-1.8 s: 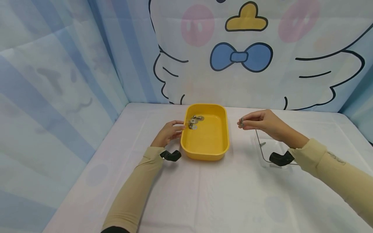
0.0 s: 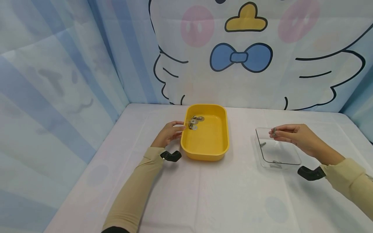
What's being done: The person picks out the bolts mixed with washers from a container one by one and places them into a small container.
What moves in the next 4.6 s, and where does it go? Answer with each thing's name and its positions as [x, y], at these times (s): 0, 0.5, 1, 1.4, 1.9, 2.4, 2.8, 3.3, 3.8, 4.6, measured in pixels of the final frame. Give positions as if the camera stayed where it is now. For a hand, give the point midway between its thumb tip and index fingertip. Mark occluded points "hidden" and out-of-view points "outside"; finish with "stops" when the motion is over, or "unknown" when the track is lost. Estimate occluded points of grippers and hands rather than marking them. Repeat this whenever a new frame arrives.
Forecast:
silver metal bolt: [273, 131] [275, 133] [276, 133] [276, 134] [261, 154] [261, 154] [261, 154] [261, 154] [261, 154] hidden
right hand: [272, 132] [274, 134] [275, 135] [275, 136] [274, 135] [274, 135] [272, 132] [263, 125] [246, 115] [219, 112]

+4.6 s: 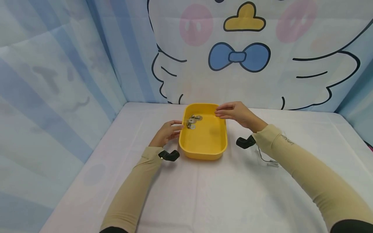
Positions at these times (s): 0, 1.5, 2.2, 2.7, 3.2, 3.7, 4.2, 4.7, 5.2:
right hand: [218, 111] [196, 120] [194, 121] [191, 124] [192, 125] [192, 125] [192, 124] [190, 126] [188, 127]

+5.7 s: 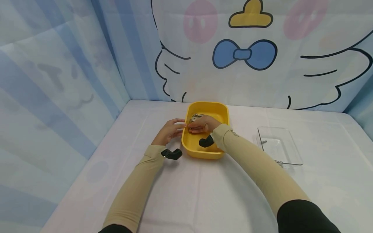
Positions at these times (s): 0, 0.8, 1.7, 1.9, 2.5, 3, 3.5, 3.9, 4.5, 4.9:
silver metal bolt: hidden [193, 125] [197, 120] [200, 117] [208, 118] [216, 122] [232, 124] [246, 124] [260, 123] [269, 128]
right hand: [191, 125] [191, 122] [196, 117] [198, 116] [205, 116] [215, 121] [230, 124] [245, 125] [260, 124] [267, 127]

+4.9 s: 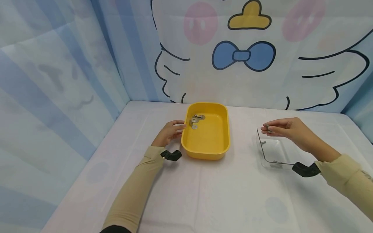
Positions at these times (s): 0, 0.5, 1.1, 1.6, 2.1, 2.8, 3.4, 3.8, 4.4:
silver metal bolt: [268, 128] [271, 133] [273, 135] [274, 136] [273, 137] [264, 153] stops
right hand: [266, 128] [270, 132] [272, 135] [273, 137] [273, 138] [273, 136] [271, 134] [270, 131] [254, 117]

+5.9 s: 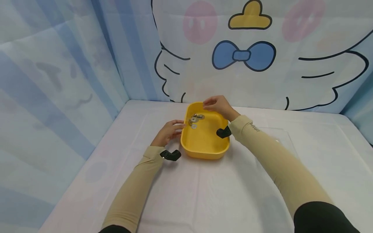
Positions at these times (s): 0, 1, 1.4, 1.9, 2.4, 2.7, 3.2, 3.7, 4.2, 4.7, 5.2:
silver metal bolt: [200, 116] [200, 116] [200, 116] [200, 118] [200, 118] [200, 119] [198, 115] [197, 106] [195, 103] [194, 101] [195, 104]
right hand: [205, 106] [201, 114] [202, 117] [202, 118] [202, 119] [201, 118] [198, 116] [197, 108] [197, 104] stops

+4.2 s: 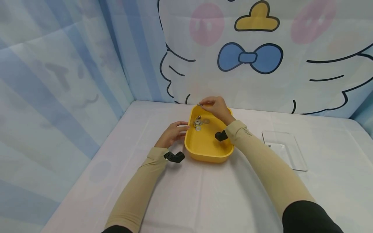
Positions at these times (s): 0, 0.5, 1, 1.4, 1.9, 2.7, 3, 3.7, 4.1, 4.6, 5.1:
silver metal bolt: [199, 105] [199, 102] [200, 105] [201, 110] [204, 114] [218, 115] [226, 115] [242, 112] [253, 112] [263, 116] [267, 118]
right hand: [201, 106] [201, 104] [202, 106] [203, 111] [206, 115] [220, 116] [227, 115] [244, 113] [254, 114] [263, 117] [269, 120]

